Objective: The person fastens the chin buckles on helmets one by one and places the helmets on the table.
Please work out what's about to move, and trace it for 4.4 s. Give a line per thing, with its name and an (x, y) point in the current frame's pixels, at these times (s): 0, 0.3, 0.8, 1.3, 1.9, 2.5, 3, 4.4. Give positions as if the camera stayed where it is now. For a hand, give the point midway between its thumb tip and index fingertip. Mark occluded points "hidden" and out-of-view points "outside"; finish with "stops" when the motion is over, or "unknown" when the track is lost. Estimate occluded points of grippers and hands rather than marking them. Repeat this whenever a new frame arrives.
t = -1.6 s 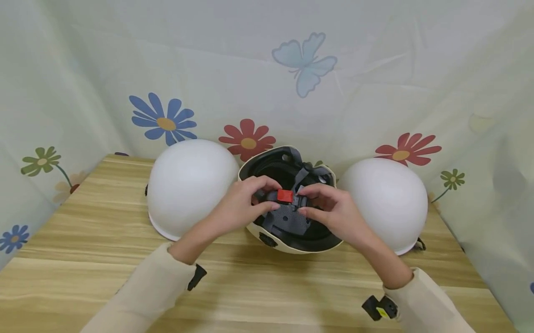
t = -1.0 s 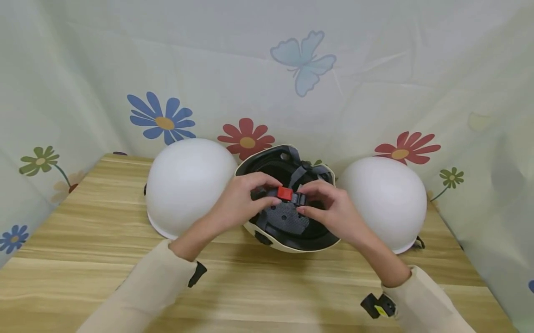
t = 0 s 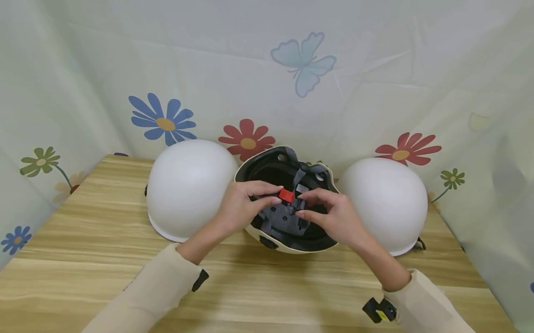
cream helmet: (288, 200) (288, 200) (289, 199) (290, 200) (299, 205) (298, 202) (298, 202) (301, 190)
left hand: (276, 194) (276, 194) (279, 196) (264, 205) (245, 217) (247, 214) (248, 210) (256, 192)
right hand: (293, 206) (292, 206) (289, 207) (310, 209) (327, 224) (302, 240) (294, 246) (317, 190)

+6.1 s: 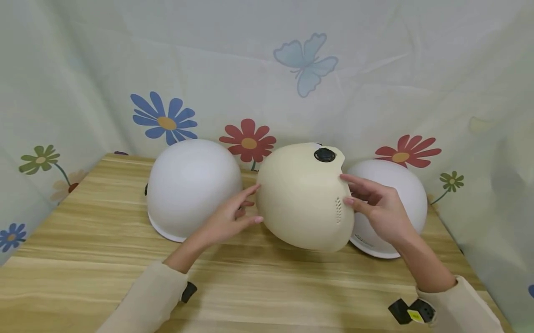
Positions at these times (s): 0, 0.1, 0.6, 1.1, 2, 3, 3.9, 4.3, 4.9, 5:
cream helmet: (305, 196) (308, 196) (314, 195) (308, 194) (293, 197) (290, 200) stops
left hand: (256, 200) (257, 202) (262, 211) (257, 207) (250, 203) (250, 207) (250, 210) (253, 209) (246, 208) (238, 210)
right hand: (335, 187) (339, 186) (352, 189) (345, 189) (328, 207) (322, 216) (321, 221) (324, 217) stops

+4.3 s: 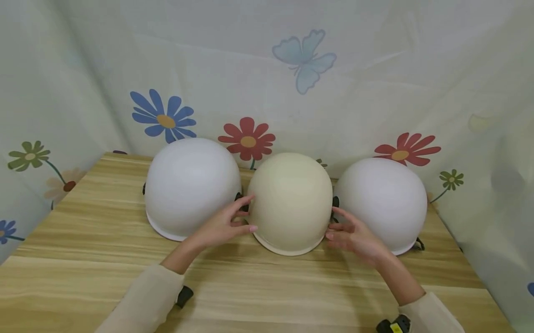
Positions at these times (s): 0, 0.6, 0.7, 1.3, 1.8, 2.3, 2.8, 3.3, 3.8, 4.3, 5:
left hand: (251, 209) (244, 209) (236, 211) (187, 213) (150, 205) (144, 206) stops
right hand: (324, 218) (326, 216) (325, 214) (309, 213) (282, 225) (248, 229) (230, 227) (223, 226) (223, 225) (223, 225) (228, 207)

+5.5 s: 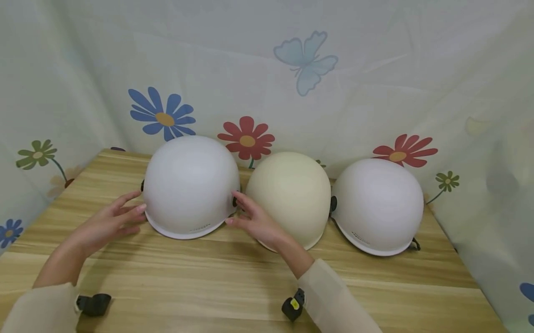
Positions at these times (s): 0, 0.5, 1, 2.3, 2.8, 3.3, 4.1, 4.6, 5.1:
white helmet: (192, 187) (191, 187) (192, 187) (191, 175) (202, 182) (206, 180) (190, 185) (190, 190) (187, 195)
left hand: (140, 198) (144, 200) (146, 199) (149, 170) (172, 163) (188, 194) (206, 227) (162, 186) (129, 156)
right hand: (225, 203) (224, 201) (224, 199) (236, 191) (236, 185) (240, 186) (231, 199) (237, 201) (237, 204)

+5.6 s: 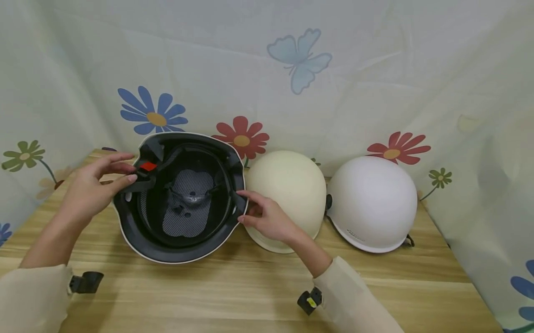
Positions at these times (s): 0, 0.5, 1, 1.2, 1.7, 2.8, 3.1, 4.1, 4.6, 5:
left hand: (135, 164) (153, 176) (152, 171) (148, 169) (145, 175) (163, 189) (156, 190) (136, 173) (134, 182) (129, 182)

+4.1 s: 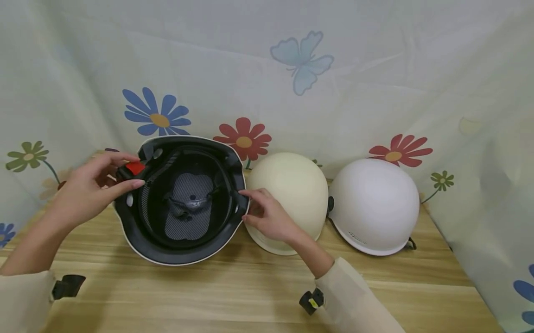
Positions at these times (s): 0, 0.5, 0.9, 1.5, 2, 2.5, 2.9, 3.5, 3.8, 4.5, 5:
white helmet: (182, 200) (181, 201) (183, 201) (184, 202) (188, 209) (190, 209) (190, 211) (190, 211) (190, 211) (191, 216) (191, 216)
left hand: (139, 173) (136, 183) (132, 183) (135, 183) (138, 188) (140, 190) (139, 191) (137, 191) (136, 191) (137, 195) (136, 197)
right hand: (236, 204) (236, 205) (237, 204) (237, 201) (239, 204) (244, 195) (242, 193) (244, 194) (247, 190) (242, 197) (244, 194)

